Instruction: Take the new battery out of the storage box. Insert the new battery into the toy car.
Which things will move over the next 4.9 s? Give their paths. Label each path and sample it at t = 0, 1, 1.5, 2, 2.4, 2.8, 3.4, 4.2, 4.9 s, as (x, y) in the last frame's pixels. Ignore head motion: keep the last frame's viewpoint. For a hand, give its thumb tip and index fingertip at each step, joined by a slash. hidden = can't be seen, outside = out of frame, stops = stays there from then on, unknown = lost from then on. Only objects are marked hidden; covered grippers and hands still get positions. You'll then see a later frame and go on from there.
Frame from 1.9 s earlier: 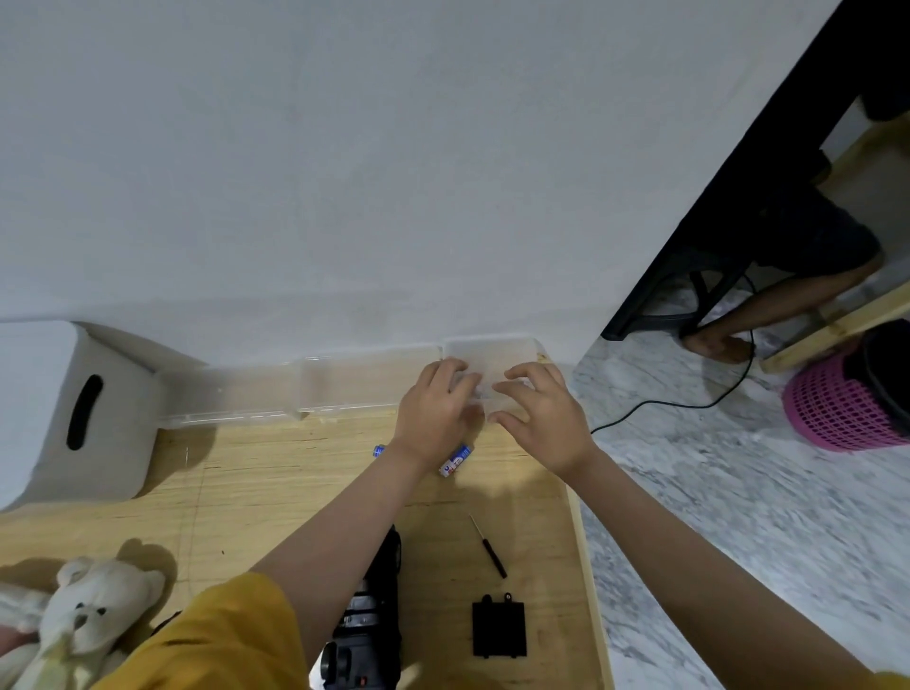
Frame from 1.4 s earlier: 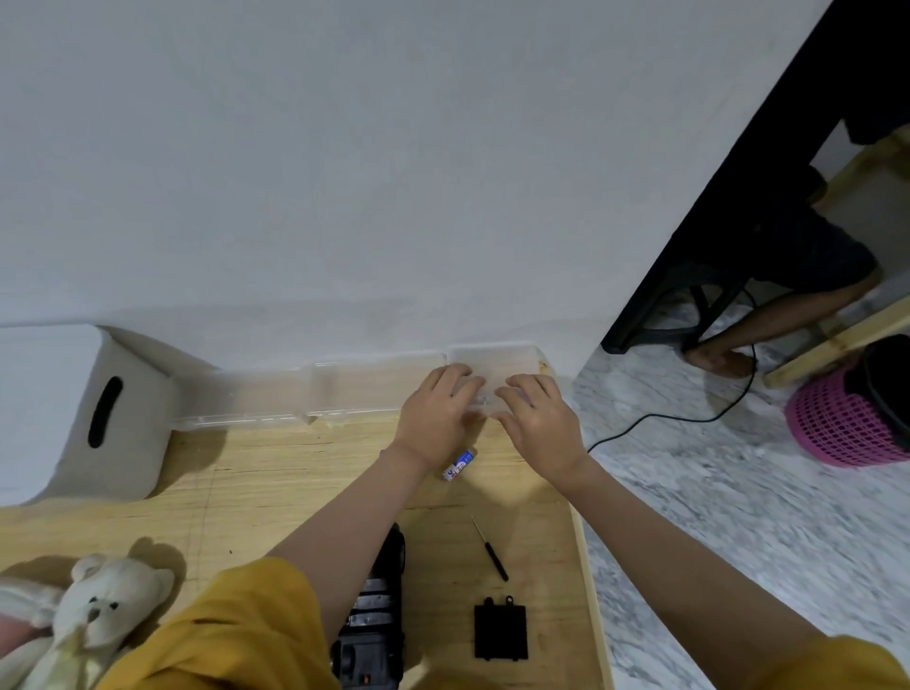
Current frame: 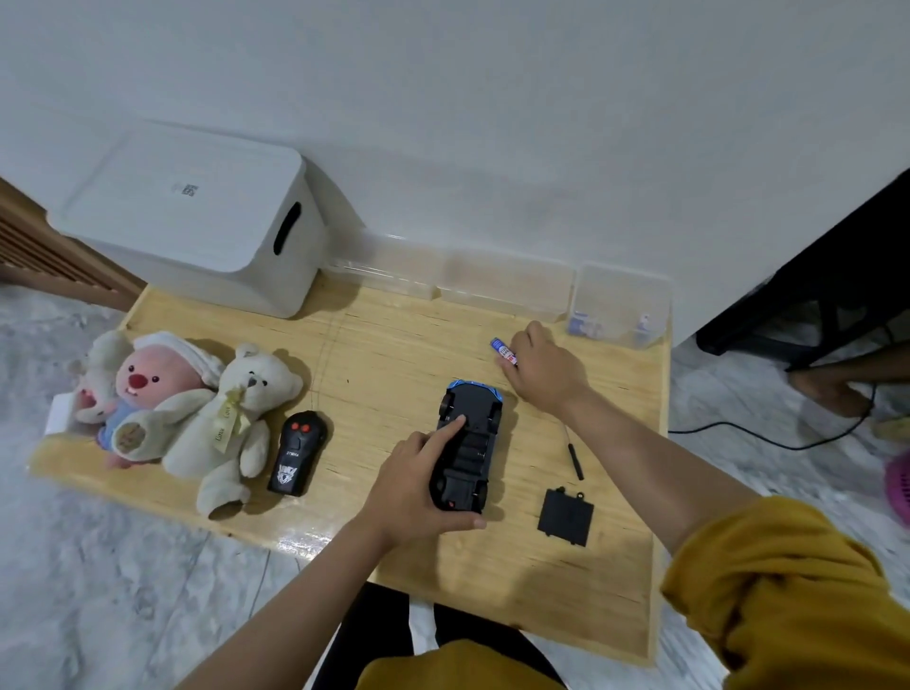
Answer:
blue toy car: (465, 448) (463, 447) (472, 443) (466, 433) (480, 440) (485, 432) (487, 433) (499, 446) (485, 445)
blue AA battery: (505, 351) (502, 419) (481, 434) (474, 421) (478, 424) (479, 418) (482, 414) (494, 430) (481, 426)
blue AA battery: hidden hidden hidden hidden hidden hidden hidden (526, 447) (512, 436)
blue AA battery: hidden (551, 443) (529, 425) (529, 423) (540, 419) (552, 412) (557, 413) hidden hidden
left hand: (486, 525)/(462, 413) (489, 490)/(454, 403) (499, 499)/(458, 397) (505, 489)/(448, 386) (497, 488)/(463, 385) (498, 482)/(477, 383) (501, 496)/(480, 378) (521, 508)/(498, 388) (513, 498)/(477, 390)
right hand: (503, 356)/(522, 349) (509, 420)/(520, 428) (480, 416)/(507, 424) (475, 402)/(508, 409) (478, 404)/(510, 416) (493, 398)/(502, 409) (499, 398)/(506, 410) (507, 377)/(537, 417) (514, 406)/(523, 402)

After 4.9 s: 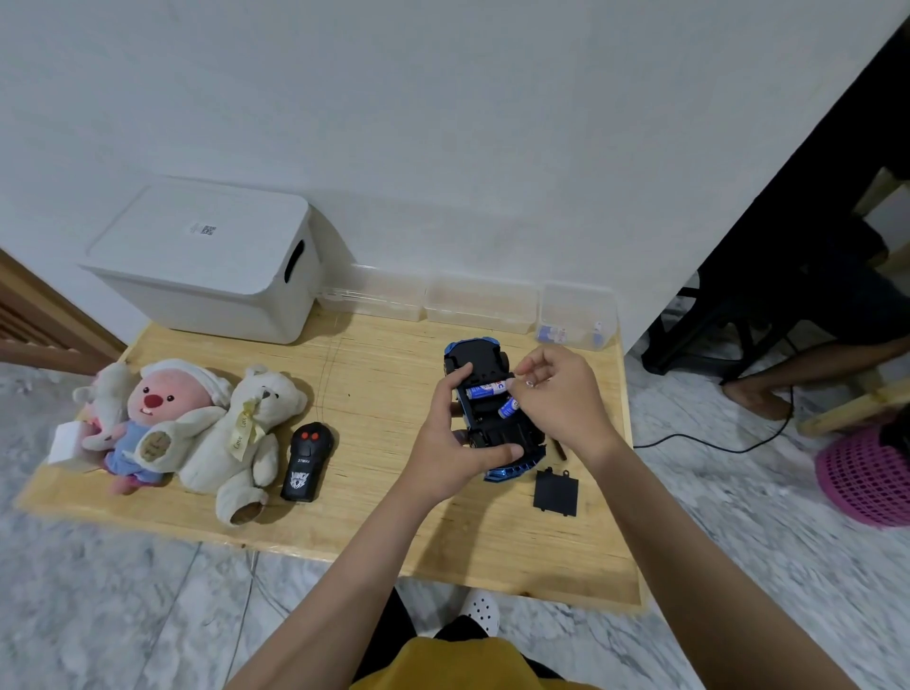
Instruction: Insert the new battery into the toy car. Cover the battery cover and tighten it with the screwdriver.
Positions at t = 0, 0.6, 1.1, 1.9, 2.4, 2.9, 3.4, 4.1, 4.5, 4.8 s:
blue toy car: (491, 410) (481, 394) (474, 376) (511, 413) (500, 412) (497, 418) (495, 423) (467, 453) (471, 464) (476, 470)
blue AA battery: (488, 390) (477, 378) (473, 361) (504, 394) (489, 394) (486, 399) (483, 405) (463, 438) (469, 451) (475, 456)
blue AA battery: (509, 407) (496, 397) (483, 386) (516, 419) (497, 420) (493, 425) (496, 434) (469, 465) (472, 478) (481, 484)
blue AA battery: hidden hidden hidden (516, 386) (489, 408) (490, 409) (490, 419) (465, 451) (471, 464) (481, 469)
left hand: (517, 453)/(479, 367) (519, 436)/(467, 358) (514, 423)/(462, 343) (540, 462)/(505, 370) (526, 458)/(491, 369) (522, 462)/(488, 371) (512, 472)/(484, 378) (483, 501)/(452, 418) (479, 509)/(460, 430) (480, 462)/(468, 429)
right hand: (509, 381)/(517, 374) (484, 367)/(518, 376) (495, 371)/(502, 378) (520, 393)/(517, 368) (495, 407)/(483, 385) (484, 407)/(475, 393) (477, 420)/(480, 412) (558, 486)/(573, 469) (546, 503)/(576, 478) (551, 500)/(577, 483)

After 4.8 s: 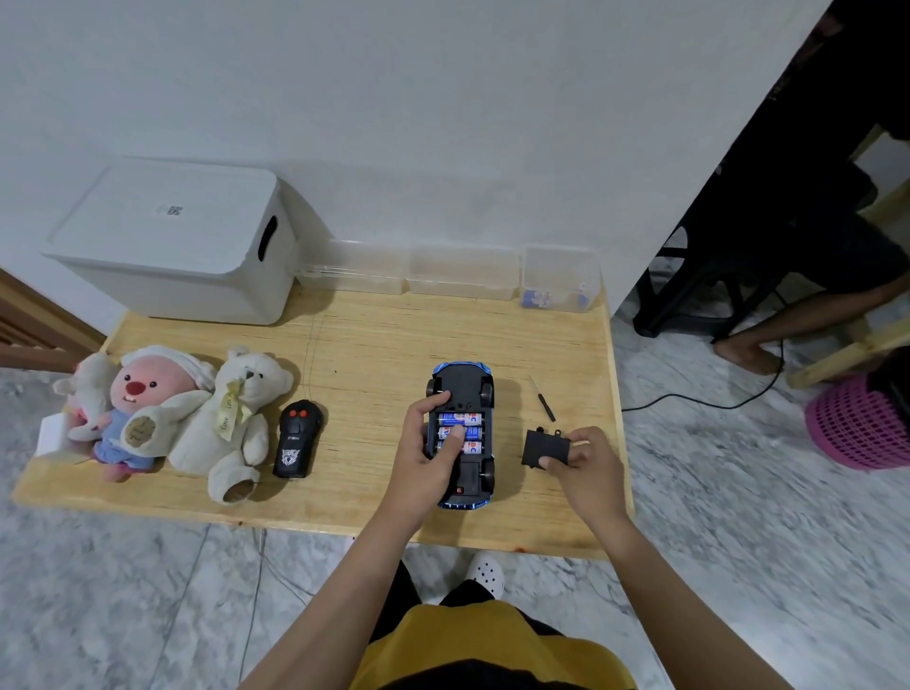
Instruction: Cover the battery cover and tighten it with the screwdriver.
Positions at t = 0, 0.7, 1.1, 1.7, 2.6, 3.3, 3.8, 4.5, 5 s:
blue toy car: (462, 434) (453, 428) (464, 425) (471, 429) (464, 431) (469, 418) (470, 415) (467, 433) (464, 431)
black battery cover: (546, 450) (529, 422) (513, 409) (479, 422) (465, 423) (470, 409) (470, 406) (468, 426) (469, 428)
left hand: (465, 426)/(452, 394) (458, 407)/(438, 406) (471, 430)/(453, 398) (482, 453)/(465, 382) (468, 448)/(450, 398) (473, 434)/(452, 384) (473, 427)/(454, 379) (455, 416)/(473, 392) (466, 412)/(476, 397)
right hand: (541, 460)/(565, 442) (523, 434)/(552, 412) (513, 418)/(541, 397) (486, 426)/(500, 401) (478, 417)/(483, 395) (486, 401)/(489, 386) (484, 406)/(486, 382) (482, 425)/(478, 406) (535, 403)/(549, 394)

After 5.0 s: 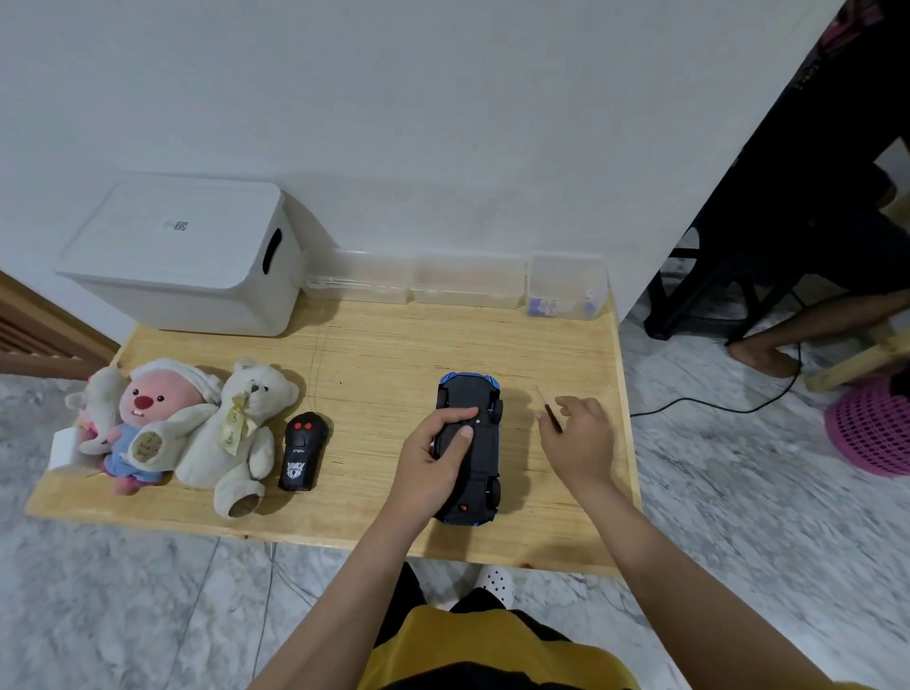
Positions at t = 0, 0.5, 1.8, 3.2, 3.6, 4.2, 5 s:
blue toy car: (468, 447) (462, 443) (483, 426) (490, 431) (495, 424) (501, 426) (507, 428)
black battery cover: (472, 444) (464, 440) (486, 422) (492, 424) (497, 416) (503, 420) (508, 421)
small black screwdriver: (549, 413) (546, 395) (525, 398) (507, 366) (512, 360) (516, 366) (524, 372)
left hand: (470, 426)/(480, 412) (461, 424)/(470, 396) (483, 432)/(465, 366) (480, 429)/(464, 366) (484, 423)/(465, 359) (493, 426)/(479, 363) (498, 427)/(481, 363)
right hand: (541, 415)/(556, 404) (549, 405)/(549, 400) (535, 392)/(523, 393) (509, 367)/(514, 338) (510, 356)/(513, 339) (520, 352)/(525, 337) (532, 349)/(539, 334)

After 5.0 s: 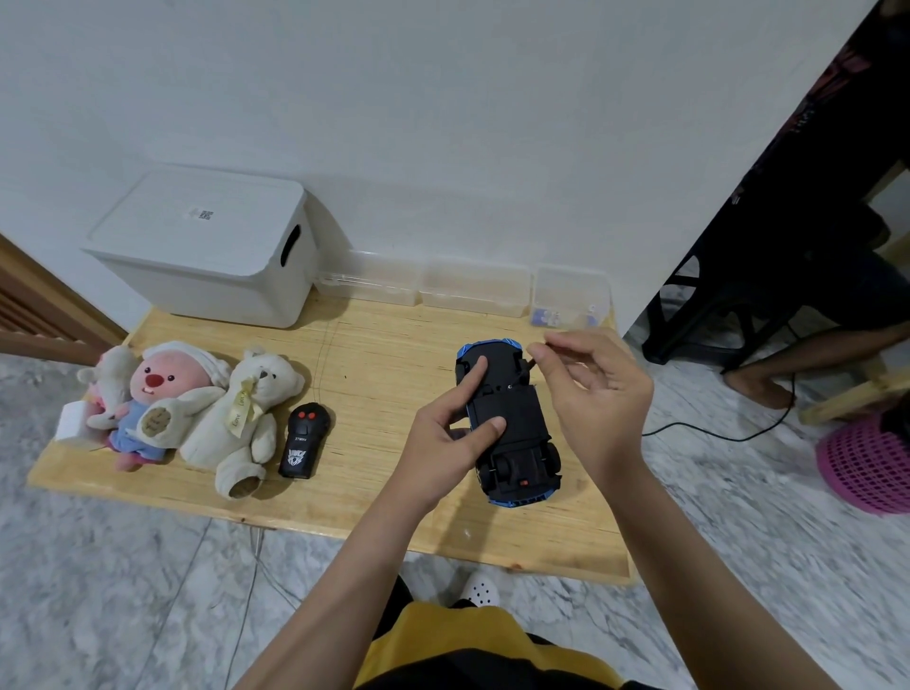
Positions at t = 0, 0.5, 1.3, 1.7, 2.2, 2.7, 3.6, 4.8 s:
black battery cover: (509, 417) (511, 411) (522, 423) (523, 424) (528, 422) (525, 421) (522, 414) (505, 421)
small black screwdriver: (529, 366) (536, 357) (549, 364) (549, 370) (556, 371) (552, 367) (569, 368) (543, 398)
left hand: (499, 421)/(487, 359) (499, 418)/(487, 355) (512, 427)/(504, 362) (514, 428)/(505, 363) (519, 425)/(508, 360) (516, 425)/(506, 360) (512, 415)/(500, 354) (501, 423)/(485, 361)
right hand: (537, 347)/(545, 332) (548, 351)/(549, 328) (545, 361)/(555, 339) (548, 359)/(560, 343) (559, 359)/(567, 345) (560, 363)/(566, 345) (551, 357)/(585, 367) (539, 408)/(540, 408)

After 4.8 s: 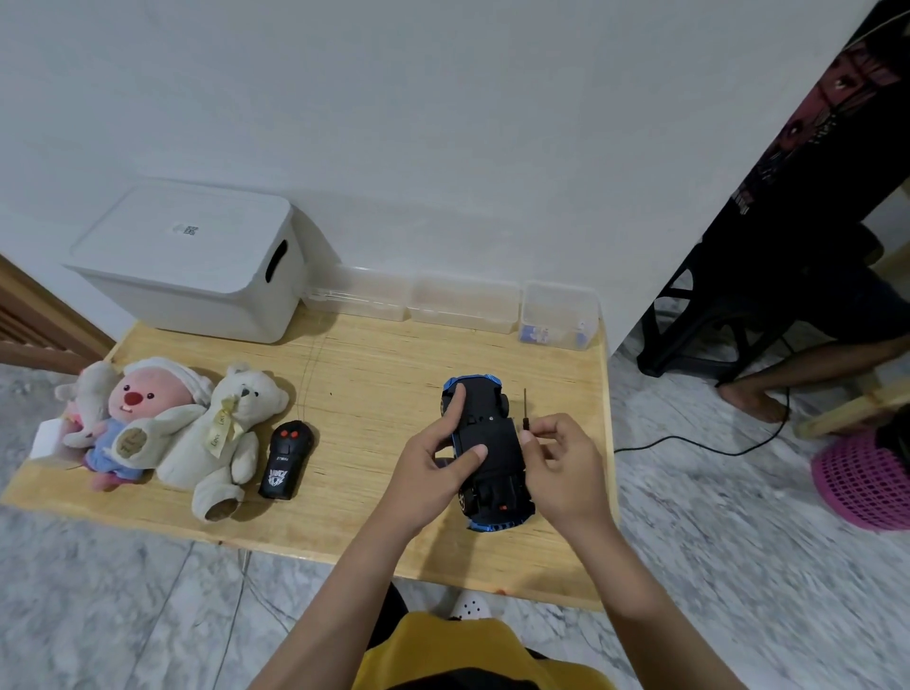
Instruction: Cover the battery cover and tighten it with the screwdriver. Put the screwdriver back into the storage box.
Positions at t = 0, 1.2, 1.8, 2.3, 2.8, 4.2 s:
blue toy car: (485, 452) (415, 425) (404, 429) (400, 437) stops
small black screwdriver: (526, 421) (510, 391) (479, 377) (404, 308) (390, 279) (379, 292)
left hand: (484, 447)/(467, 384) (445, 418)/(395, 401) (439, 420)/(383, 403) (351, 322)/(321, 307) (347, 279)/(325, 254) (345, 299)/(325, 239)
right hand: (522, 431)/(523, 432) (510, 400)/(510, 399) (478, 385)/(479, 385) (402, 315)/(394, 306) (363, 301)/(391, 275) (378, 288)/(375, 288)

